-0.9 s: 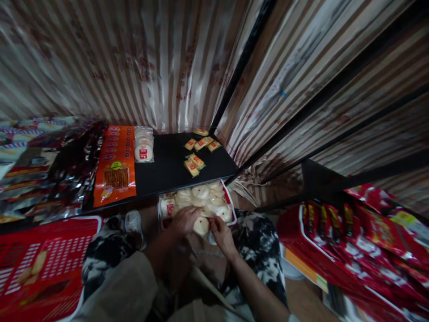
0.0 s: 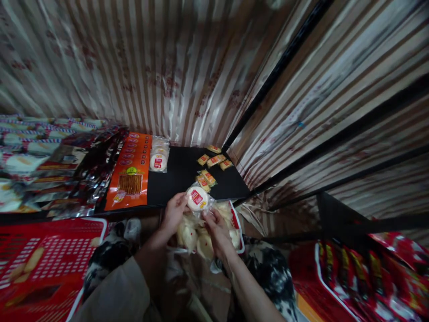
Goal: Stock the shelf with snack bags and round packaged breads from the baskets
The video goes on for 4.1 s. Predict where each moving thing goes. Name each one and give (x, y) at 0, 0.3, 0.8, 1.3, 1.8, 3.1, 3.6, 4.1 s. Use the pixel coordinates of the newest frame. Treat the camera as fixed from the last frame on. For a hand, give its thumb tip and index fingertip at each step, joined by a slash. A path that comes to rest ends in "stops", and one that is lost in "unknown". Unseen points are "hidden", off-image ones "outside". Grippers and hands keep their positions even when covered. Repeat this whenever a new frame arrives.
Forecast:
round packaged bread with red label: (197, 199) (188, 185) (167, 168) (157, 164) (157, 166) stops
round packaged bread with red label: hidden hidden hidden hidden hidden hidden (204, 225) (191, 191)
left hand: (190, 196)/(190, 196) (186, 192)/(184, 192) (173, 178)/(172, 180) (160, 174)/(160, 169) (159, 175)/(158, 168) (207, 247)/(208, 245) (201, 216)/(200, 217) (189, 197)/(186, 195)
right hand: (204, 211)/(205, 208) (195, 188)/(196, 186) (175, 165)/(178, 165) (165, 163)/(167, 162) (165, 164)/(167, 163) (215, 248)/(211, 241) (213, 228)/(209, 226) (194, 201)/(193, 205)

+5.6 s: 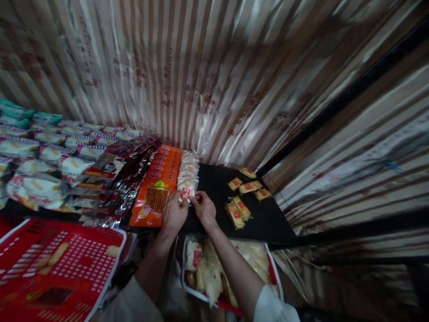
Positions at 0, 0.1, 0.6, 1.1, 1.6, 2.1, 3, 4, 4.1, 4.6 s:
round packaged bread with red label: hidden hidden hidden hidden hidden outside (238, 313) (185, 201) stops
left hand: (183, 199)/(184, 191) (183, 199)/(183, 192) (203, 218)/(208, 214) (257, 310)/(261, 319) outside outside (238, 304)/(239, 298) (181, 223)/(185, 210) (181, 222)/(185, 211) (183, 224)/(187, 215)
right hand: (192, 197)/(193, 196) (191, 197)/(194, 196) (227, 228)/(225, 225) (276, 305)/(277, 289) (287, 319)/(282, 308) outside (259, 319)/(245, 299) (192, 204)/(191, 201) (192, 204)/(191, 202) (196, 208)/(196, 203)

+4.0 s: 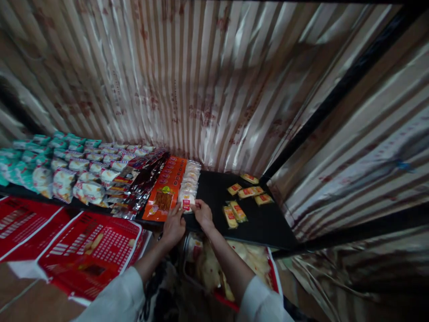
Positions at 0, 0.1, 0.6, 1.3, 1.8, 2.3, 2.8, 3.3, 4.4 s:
round packaged bread with red label: hidden hidden hidden hidden hidden hidden hidden (238, 246) (221, 198)
small yellow snack packet: (231, 216) (231, 216) (231, 216) (255, 215) stops
small yellow snack packet: (238, 211) (238, 211) (238, 211) (251, 205) stops
left hand: (181, 219)/(186, 210) (182, 219)/(186, 210) (183, 220)/(187, 214) (201, 274)/(210, 267) (219, 275)/(227, 271) (227, 273)/(233, 261) (227, 270)/(231, 251) (229, 246)/(229, 241) (214, 192)/(215, 185)
right hand: (192, 205)/(192, 203) (192, 205)/(192, 204) (194, 208)/(196, 205) (235, 216)/(233, 207) (247, 268)/(239, 256) (244, 262)/(236, 254) (239, 263)/(230, 253) (245, 240)/(244, 225) (224, 196)/(222, 197)

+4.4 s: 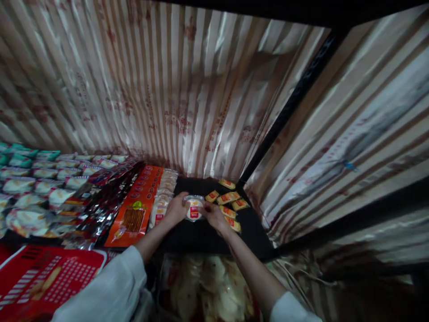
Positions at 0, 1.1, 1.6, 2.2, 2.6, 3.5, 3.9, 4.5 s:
round packaged bread with red label: (194, 209) (184, 178) stops
left hand: (187, 203)/(189, 195) (188, 181)/(190, 180) (191, 188)/(192, 186) (205, 286)/(212, 279) (203, 309)/(209, 299) (197, 319)/(203, 317) (204, 316)/(210, 314) unknown
right hand: (197, 207)/(196, 208) (189, 180)/(187, 179) (192, 191)/(190, 184) (216, 274)/(211, 267) (218, 285)/(211, 281) (219, 288)/(214, 279) (221, 292)/(214, 282) (233, 280)/(229, 279)

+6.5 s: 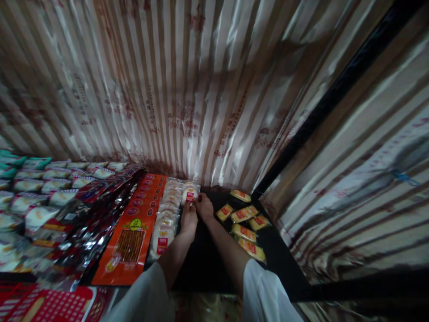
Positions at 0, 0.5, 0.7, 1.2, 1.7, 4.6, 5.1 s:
round packaged bread with red label: hidden hidden hidden outside outside (192, 211) (190, 204)
right hand: (196, 199)/(196, 196) (198, 210)/(200, 203) (203, 230)/(199, 222) outside outside (198, 218)/(197, 213) (195, 210)/(195, 206)

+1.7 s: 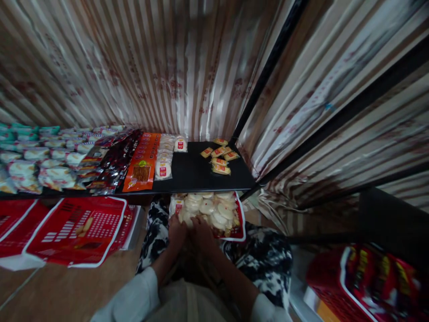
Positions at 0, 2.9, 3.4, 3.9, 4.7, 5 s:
round packaged bread with red label: (188, 217) (184, 152) stops
right hand: (192, 228)/(191, 219) (189, 156)/(188, 155) (187, 153)/(187, 152) (190, 156)/(191, 153) (200, 203)/(198, 200) (201, 201)/(199, 202)

